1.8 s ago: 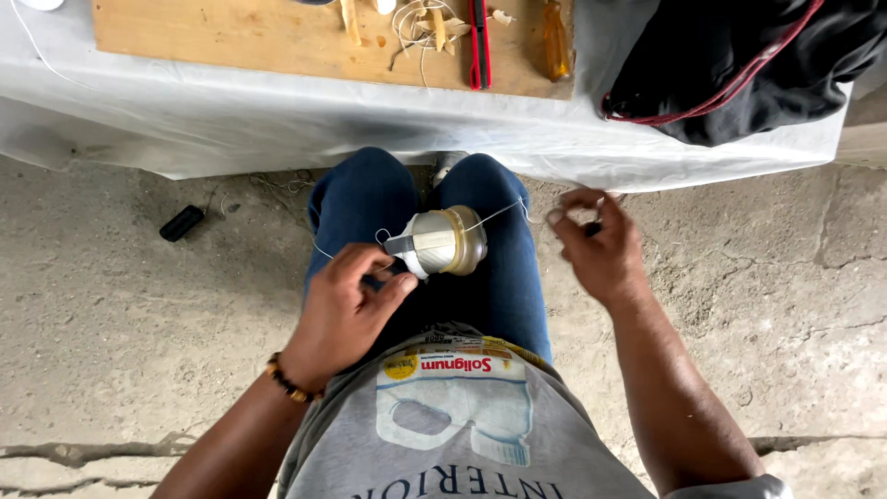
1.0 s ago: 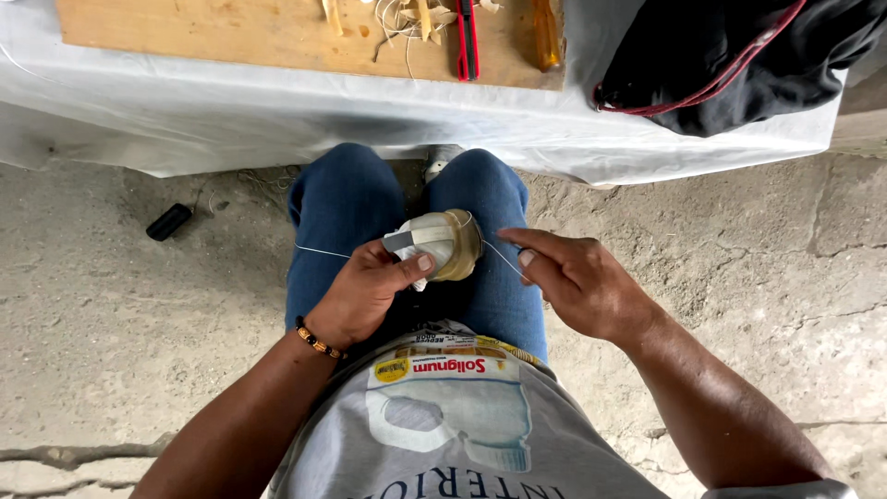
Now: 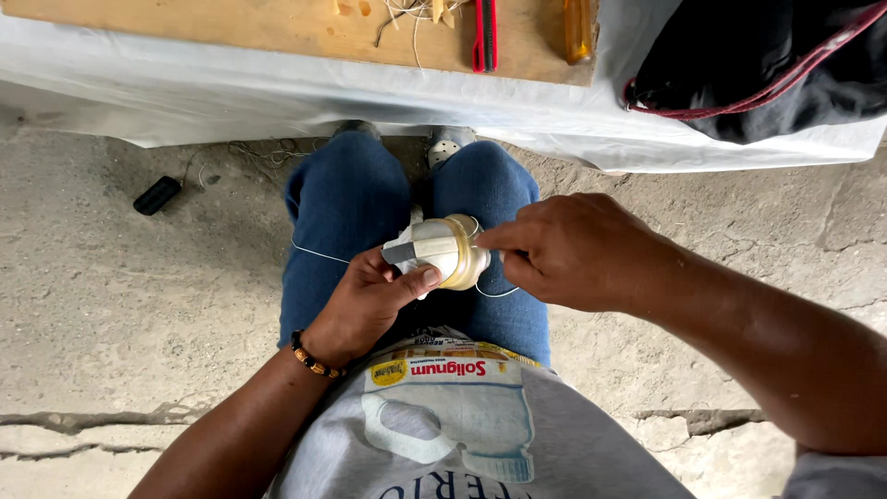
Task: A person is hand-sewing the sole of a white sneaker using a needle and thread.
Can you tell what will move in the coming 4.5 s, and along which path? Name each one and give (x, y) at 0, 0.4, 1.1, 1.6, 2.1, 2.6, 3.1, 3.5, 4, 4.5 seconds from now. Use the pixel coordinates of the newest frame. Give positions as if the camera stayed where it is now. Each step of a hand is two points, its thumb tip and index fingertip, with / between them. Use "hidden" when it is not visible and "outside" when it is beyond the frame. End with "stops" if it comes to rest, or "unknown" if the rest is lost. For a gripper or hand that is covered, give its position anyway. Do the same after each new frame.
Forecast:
white sewing thread: (489, 292) (485, 292) (497, 294) (491, 293) (486, 294) (484, 295) (487, 296) (487, 290) (360, 265) (281, 276)
left hand: (432, 274)/(432, 268) (441, 271)/(441, 268) (443, 273)/(446, 266) (439, 273)/(445, 261) (439, 271)/(444, 257) (439, 270)/(442, 257) (440, 272)/(444, 260) (440, 269)/(446, 261) (325, 276)/(325, 268) (397, 272)/(402, 269)
right hand: (507, 251)/(486, 247) (493, 248)/(469, 250) (520, 248)/(493, 249) (508, 252)/(483, 251) (495, 256)/(483, 256) (485, 258)/(489, 259) (481, 261)/(485, 257) (487, 258)/(490, 245) (498, 257)/(499, 238) (495, 258)/(498, 237)

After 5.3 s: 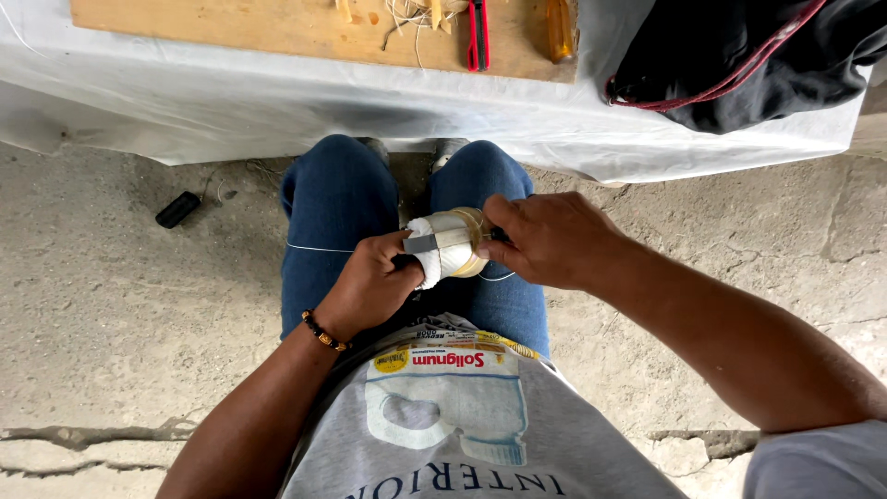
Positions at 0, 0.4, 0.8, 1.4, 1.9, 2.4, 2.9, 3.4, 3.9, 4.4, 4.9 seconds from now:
white sneaker with tan sole: (448, 244) (446, 242) (445, 241) (437, 239) (437, 243) (438, 243) (439, 243) (441, 243) (435, 243) stops
stitching awl with red and black handle: (498, 234) (534, 219) (602, 207) (502, 232) (505, 221) (505, 226) (522, 237) (706, 211) (507, 225) (516, 239) (495, 236)
white sewing thread: (322, 249) (488, 221) (508, 217) (322, 232) (473, 223) (474, 228) (476, 233) (520, 200) (473, 227) stops
left hand: (420, 257)/(443, 242) (418, 253)/(439, 244) (417, 256)/(419, 267) (239, 238)/(228, 268) (349, 236)/(352, 211) (385, 253)/(381, 235) (386, 252)/(386, 235) (383, 256)/(387, 240) (365, 267)/(347, 285) (389, 265)/(381, 257) (352, 245)/(320, 261)
right hand: (484, 246)/(501, 227) (478, 243)/(538, 212) (618, 180)/(599, 191) (457, 248)/(491, 226) (497, 227)/(492, 211) (497, 238)/(486, 218) (509, 241)/(503, 227) (759, 179)/(761, 63) (493, 226)/(485, 230) (459, 251)/(494, 222) (445, 243)/(486, 238)

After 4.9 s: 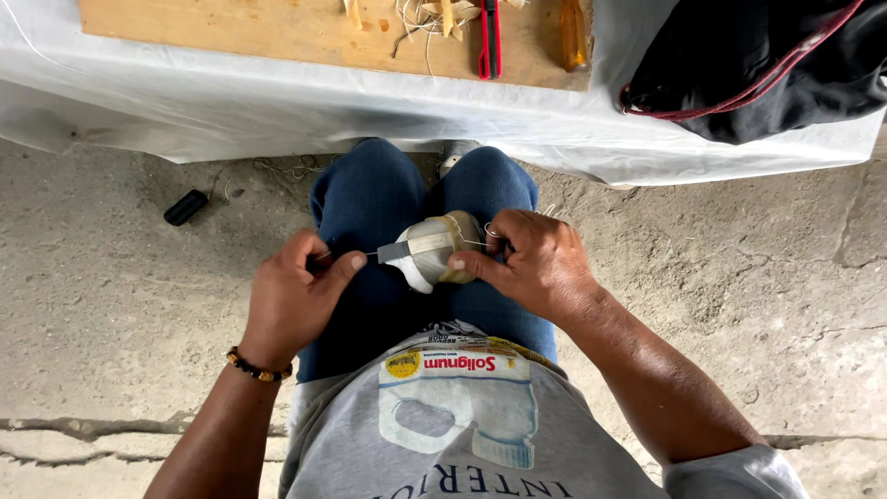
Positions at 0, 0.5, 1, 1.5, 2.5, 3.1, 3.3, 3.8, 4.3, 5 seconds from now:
stitching awl with red and black handle: (503, 247) (575, 226) (520, 249) (556, 238) (520, 257) (510, 246) (516, 245) (514, 245) (503, 239) (507, 238)
white sewing thread: (478, 240) (494, 236) (337, 249) (492, 212) (490, 212) (487, 208) (489, 208) (488, 208) (485, 202) (484, 202)
left hand: (358, 252)/(326, 268) (295, 229)/(265, 225) (426, 269)/(425, 253) (446, 258)/(453, 246) (450, 257)/(456, 241) (457, 258)/(458, 249) (455, 259)/(456, 250) (454, 254)/(455, 244) (452, 250)/(455, 243) (449, 264)/(449, 252)
right hand: (453, 253)/(495, 248) (536, 216)/(535, 225) (475, 260)/(472, 212) (533, 240)/(532, 222) (514, 257)/(495, 237) (504, 243)/(503, 250) (520, 248)/(492, 243) (511, 247)/(489, 238) (497, 243)/(497, 238) (491, 249)/(496, 232)

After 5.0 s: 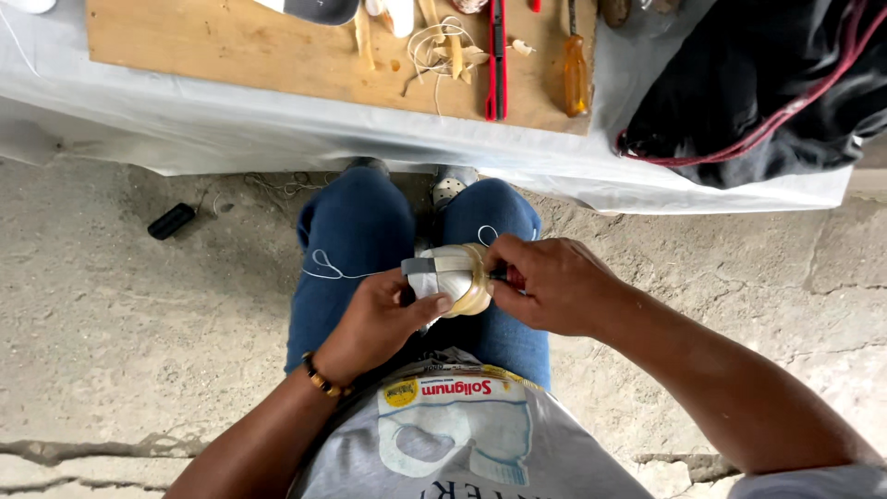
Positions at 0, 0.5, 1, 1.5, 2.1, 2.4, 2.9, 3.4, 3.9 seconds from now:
white sneaker with tan sole: (446, 280) (448, 287) (453, 288) (455, 288) (449, 283) (448, 283) (431, 280) (450, 282) (411, 282)
stitching awl with red and black handle: (509, 274) (520, 274) (514, 278) (504, 282) (539, 266) (545, 285) (526, 280) (574, 266) (514, 285)
white sewing thread: (486, 237) (393, 279) (310, 286) (330, 286) (498, 254) (501, 258) (491, 246) (511, 259) (464, 262)
left hand: (451, 297)/(450, 285) (367, 288)/(372, 284) (416, 290)/(421, 292) (444, 293)/(460, 295) (425, 290)/(437, 290) (418, 295)/(421, 302) (387, 289)/(371, 303) (408, 294)/(412, 288) (273, 258)/(266, 283)
right hand: (493, 285)/(498, 268) (505, 286)/(506, 268) (505, 287)/(510, 272) (494, 291)/(506, 274) (483, 294)/(550, 264) (554, 240)/(538, 265) (532, 235)/(520, 259) (581, 227)/(569, 246) (516, 252)/(494, 280)

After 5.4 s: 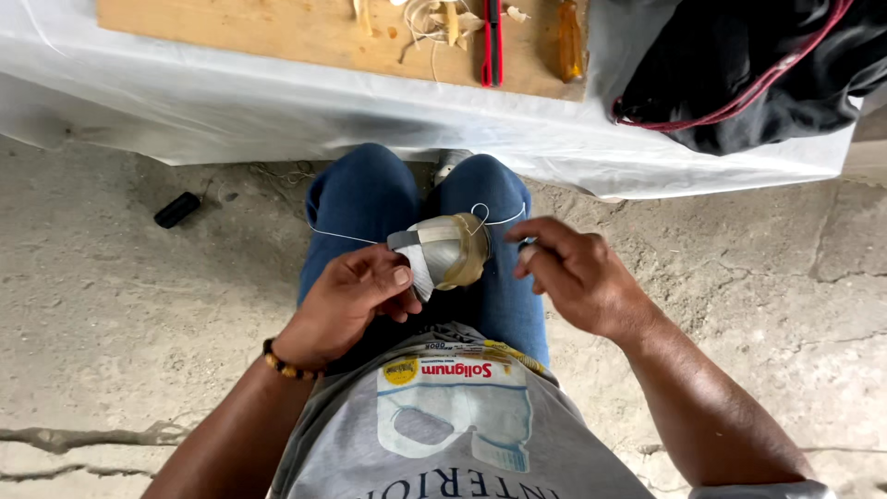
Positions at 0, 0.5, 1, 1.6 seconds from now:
stitching awl with red and black handle: (528, 245) (524, 258) (519, 252) (504, 241)
left hand: (411, 274)/(409, 276) (428, 262)/(409, 272) (424, 260)/(421, 276) (426, 263)/(433, 275)
right hand: (530, 251)/(505, 239) (517, 261)/(496, 240) (517, 250)/(491, 243) (495, 251)/(493, 244)

